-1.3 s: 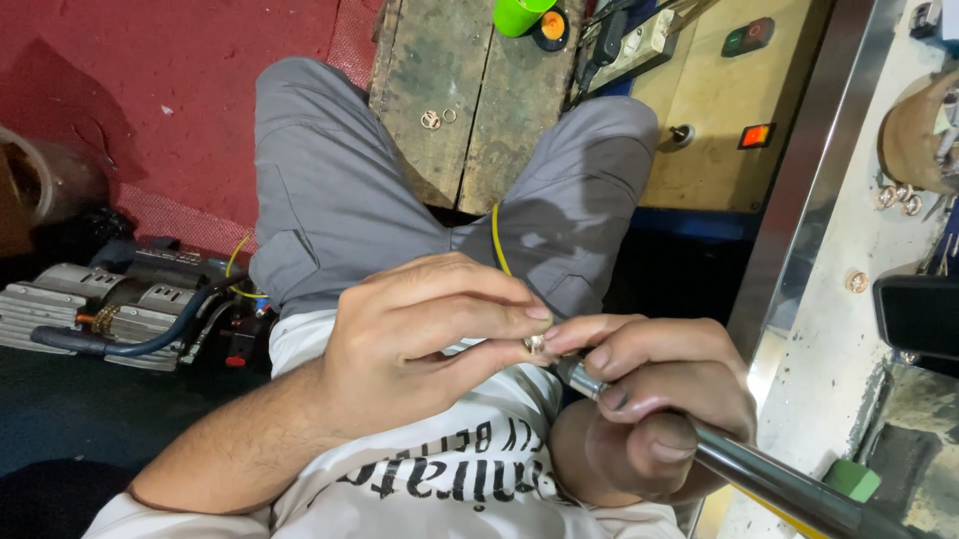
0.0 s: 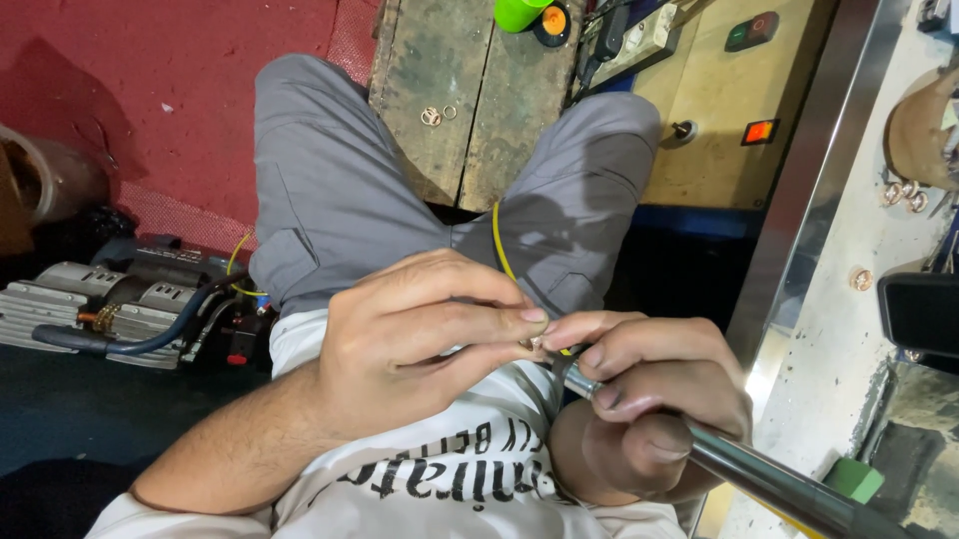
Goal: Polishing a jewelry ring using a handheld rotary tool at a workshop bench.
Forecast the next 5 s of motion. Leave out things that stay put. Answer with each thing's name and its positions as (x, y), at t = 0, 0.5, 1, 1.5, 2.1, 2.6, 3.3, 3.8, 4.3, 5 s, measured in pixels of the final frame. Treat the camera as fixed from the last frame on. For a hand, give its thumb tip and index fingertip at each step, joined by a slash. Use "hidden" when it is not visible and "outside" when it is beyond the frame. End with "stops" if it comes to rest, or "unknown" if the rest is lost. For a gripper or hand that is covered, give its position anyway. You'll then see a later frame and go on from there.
right hand: (677, 444)/(614, 401) (679, 442)/(616, 397) (687, 446)/(623, 394) (687, 442)/(622, 393) (687, 452)/(624, 401) (695, 455)/(630, 407) (687, 447)/(626, 407) (679, 446)/(620, 403) (680, 448)/(618, 401) (686, 439)/(626, 395)

